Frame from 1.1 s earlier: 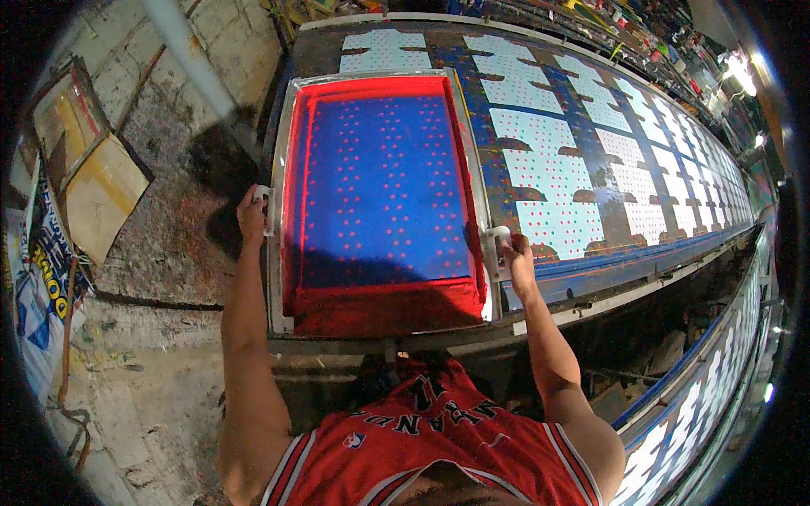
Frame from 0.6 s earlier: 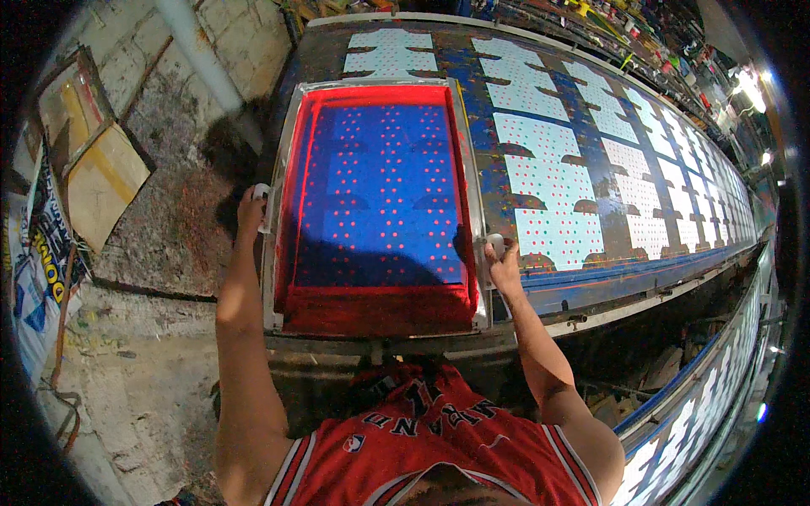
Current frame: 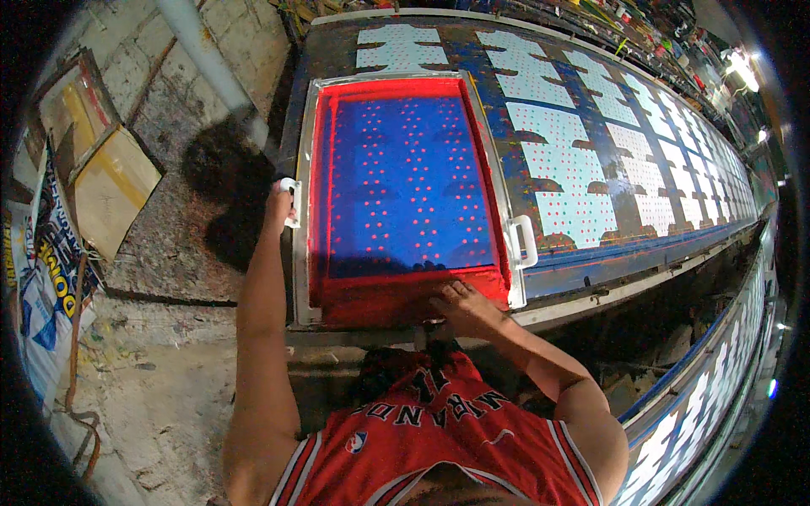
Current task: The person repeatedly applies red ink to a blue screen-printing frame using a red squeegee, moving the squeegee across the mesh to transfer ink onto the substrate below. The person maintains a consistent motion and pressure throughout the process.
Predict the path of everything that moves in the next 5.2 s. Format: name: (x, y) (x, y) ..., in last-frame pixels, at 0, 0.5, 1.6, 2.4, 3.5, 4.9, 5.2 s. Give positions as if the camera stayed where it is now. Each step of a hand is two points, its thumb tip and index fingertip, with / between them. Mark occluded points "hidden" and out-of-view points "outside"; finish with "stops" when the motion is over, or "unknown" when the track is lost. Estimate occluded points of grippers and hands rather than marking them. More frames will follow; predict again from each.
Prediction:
red squeegee: (411, 299) (420, 278) (416, 171) (408, 106) (392, 127) (425, 290) (422, 210)
right hand: (439, 329)/(431, 299) (435, 291)/(443, 275) (420, 178)/(429, 169) (414, 109)/(422, 103) (400, 122)/(403, 117) (422, 304)/(440, 294) (428, 219)/(437, 211)

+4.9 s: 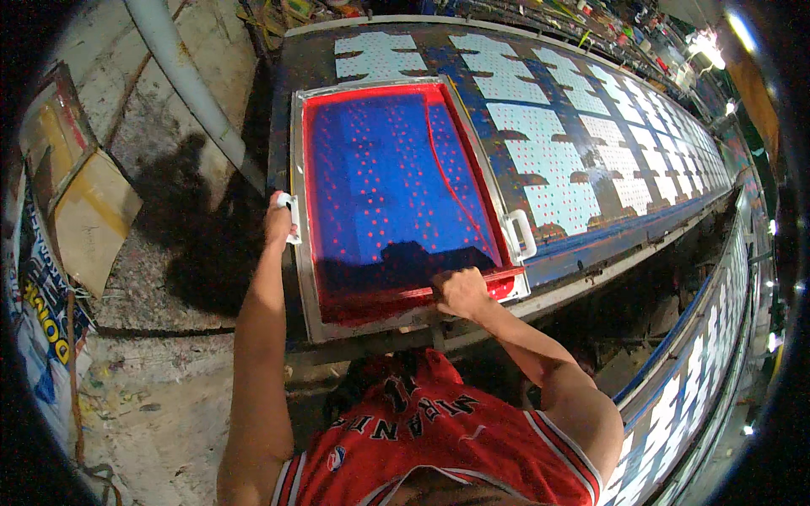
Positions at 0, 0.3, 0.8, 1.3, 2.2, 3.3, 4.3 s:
red squeegee: (430, 292) (419, 214) (382, 98) (385, 99) (429, 282) (418, 309) (415, 303)
left hand: (283, 212)/(283, 193) (285, 215)/(281, 196) (283, 219)/(278, 202) (280, 223)/(276, 206) (284, 212)/(281, 192) (279, 217)/(276, 196) (262, 182)/(258, 159)
right hand: (433, 305)/(449, 293) (430, 222)/(437, 213) (393, 107)/(399, 99) (390, 103)/(399, 95) (434, 292)/(445, 282) (461, 297)/(465, 276) (525, 209)/(524, 214)

